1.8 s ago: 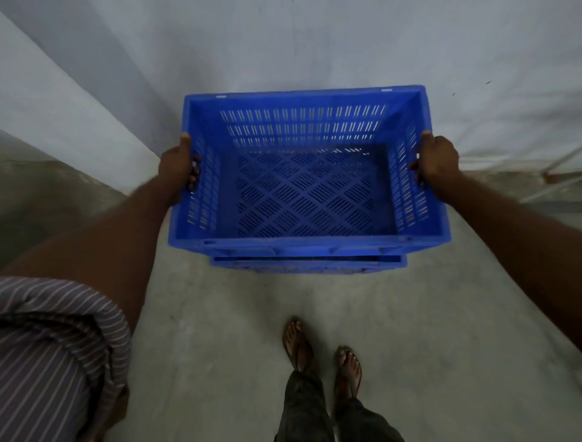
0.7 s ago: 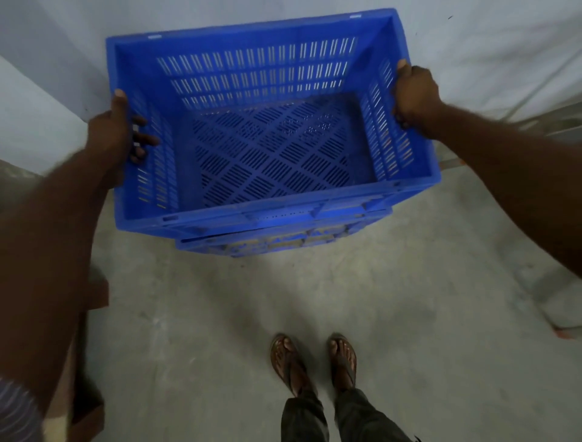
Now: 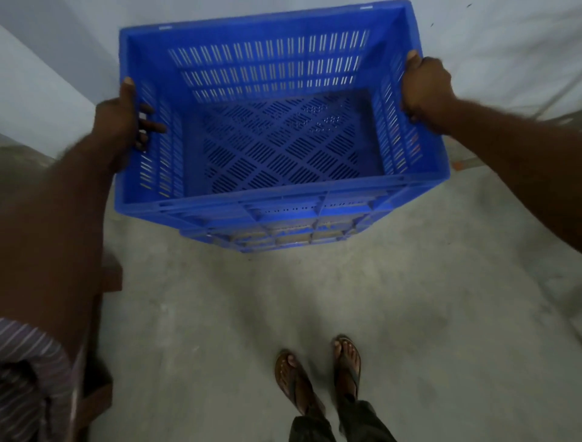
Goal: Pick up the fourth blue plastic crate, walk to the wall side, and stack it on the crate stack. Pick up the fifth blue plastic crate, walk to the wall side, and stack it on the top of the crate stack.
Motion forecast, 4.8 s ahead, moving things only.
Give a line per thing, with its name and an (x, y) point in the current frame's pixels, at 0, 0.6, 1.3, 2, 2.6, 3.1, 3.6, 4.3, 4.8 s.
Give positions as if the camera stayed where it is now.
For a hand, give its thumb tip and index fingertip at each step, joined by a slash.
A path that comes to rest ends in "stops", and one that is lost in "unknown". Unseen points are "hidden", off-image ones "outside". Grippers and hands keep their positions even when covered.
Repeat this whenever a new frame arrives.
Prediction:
blue plastic crate with lattice bottom: (277, 118) (272, 130) (275, 134) (268, 136) (278, 143) (278, 143) (278, 143) hidden hidden
left hand: (123, 82)/(150, 119) (121, 83)/(143, 122) (122, 96)/(134, 125) (136, 160)/(107, 141) outside unknown
right hand: (413, 49)/(409, 81) (409, 71)/(413, 91) (407, 75)/(419, 86) (381, 152)/(427, 121) (376, 372)/(382, 327) unknown

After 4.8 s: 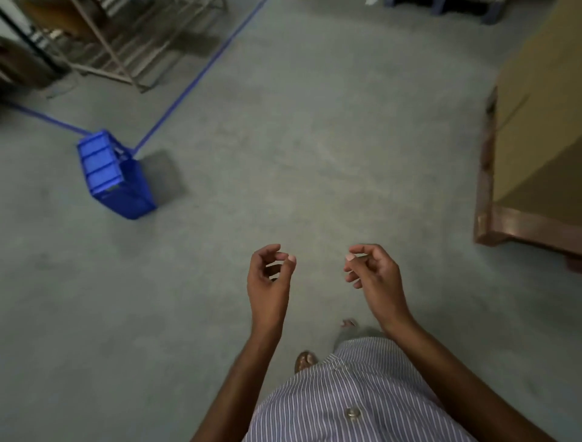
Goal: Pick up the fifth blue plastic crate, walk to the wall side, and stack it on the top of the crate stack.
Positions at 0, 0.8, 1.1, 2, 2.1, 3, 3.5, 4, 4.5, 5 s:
blue plastic crate with solid bottom: (116, 175) (116, 175) (116, 175) (116, 175) (116, 175) (116, 175) (98, 170) (91, 173) (81, 166) (80, 166)
left hand: (288, 254)/(277, 247) (127, 131)/(117, 130) (97, 88)/(88, 87) (63, 80)/(58, 79) (60, 88)/(55, 87) (122, 176)/(119, 180) (95, 165)/(94, 168) (69, 139)/(66, 149) (64, 134)/(68, 143) (62, 133)/(68, 143)
right hand: (346, 254)/(346, 250) (175, 107)/(174, 106) (140, 65)/(140, 64) (75, 57)/(76, 58) (72, 67)/(73, 69) (110, 165)/(121, 169) (86, 143)/(83, 142) (84, 132)/(85, 138) (71, 119)/(73, 127) (75, 121)/(76, 128)

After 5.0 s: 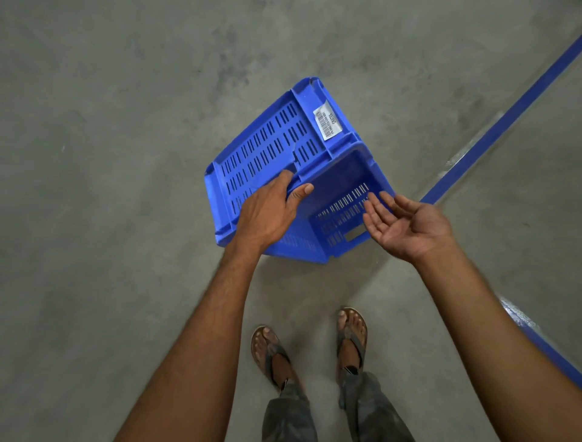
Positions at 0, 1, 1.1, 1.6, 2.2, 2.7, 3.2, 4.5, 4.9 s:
blue plastic crate with solid bottom: (298, 173) (232, 222) (230, 232) (244, 254) (237, 257) (231, 266) (208, 282) hidden hidden
left hand: (309, 185)/(290, 191) (165, 233)/(177, 252) (158, 241)/(172, 262) (150, 262)/(165, 278) (148, 266)/(165, 281) (117, 285)/(141, 296) outside unknown
right hand: (388, 201)/(375, 194) (312, 218)/(313, 212) (300, 213)/(304, 208) (294, 196)/(299, 207) (292, 202)/(291, 220) (292, 192)/(292, 217) (277, 153)/(291, 193) unknown

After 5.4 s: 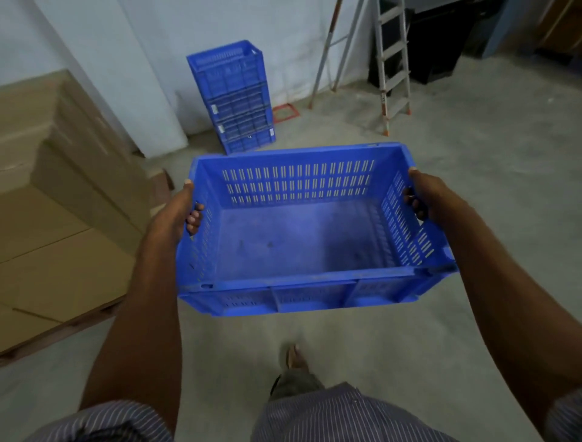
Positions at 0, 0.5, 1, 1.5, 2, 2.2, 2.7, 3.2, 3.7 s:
blue plastic crate with solid bottom: (307, 230) (257, 124) (258, 78) (240, 49) (231, 27) (230, 20) (218, 19) (217, 28) (218, 31)
left hand: (188, 176)/(198, 203) (172, 94)/(179, 115) (190, 54)/(198, 69) (182, 33)/(190, 44) (179, 11)/(186, 22) (181, 9)/(189, 18) (176, 13)/(183, 22) (177, 22)/(184, 28) (176, 23)/(184, 31)
right hand: (406, 163)/(401, 188) (327, 81)/(324, 100) (305, 36)/(303, 50) (275, 17)/(274, 27) outside/(261, 7) outside/(258, 2) outside/(243, 6) (240, 7)/(243, 20) (240, 10)/(247, 22)

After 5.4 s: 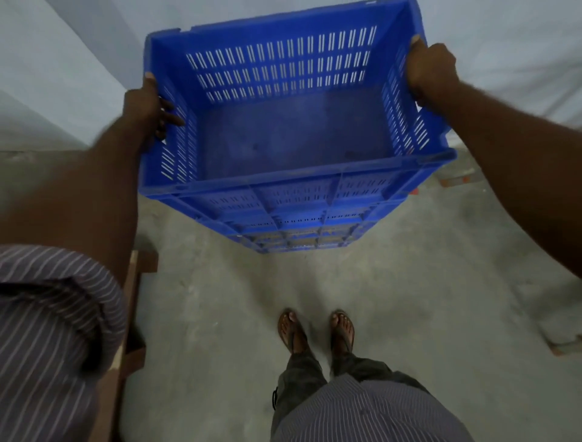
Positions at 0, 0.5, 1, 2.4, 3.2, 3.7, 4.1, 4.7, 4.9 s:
blue plastic crate with solid bottom: (291, 109) (293, 111) (298, 119) (297, 127) stops
left hand: (143, 72)/(166, 108) (168, 96)/(145, 93) (204, 149)/(196, 161) (288, 213)/(282, 210) (299, 231)/(293, 221) (294, 226)/(289, 223) (300, 240)/(297, 233) (299, 240)/(295, 238) (286, 237)/(277, 234)
right hand: (422, 40)/(426, 61) (397, 61)/(431, 56) (374, 147)/(389, 164) (367, 210)/(364, 201) (344, 225)/(343, 219) (343, 220)/(345, 217) (335, 236)/(335, 232) (329, 240)/(333, 236) (328, 238)/(334, 232)

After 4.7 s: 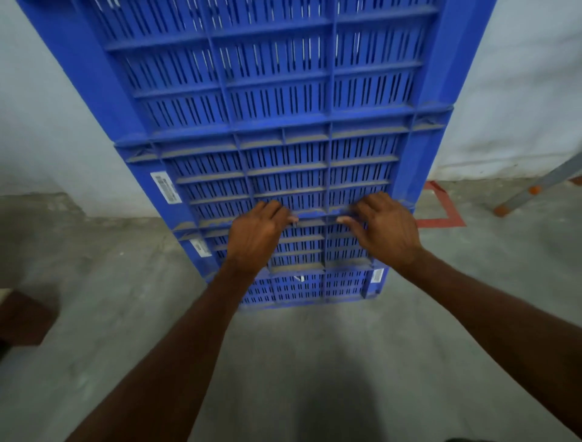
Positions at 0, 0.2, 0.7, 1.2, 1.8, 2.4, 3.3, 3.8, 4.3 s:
left hand: (287, 217)/(280, 212) (244, 103)/(226, 105) outside outside unknown
right hand: (346, 214)/(354, 209) (346, 118)/(358, 117) outside outside unknown

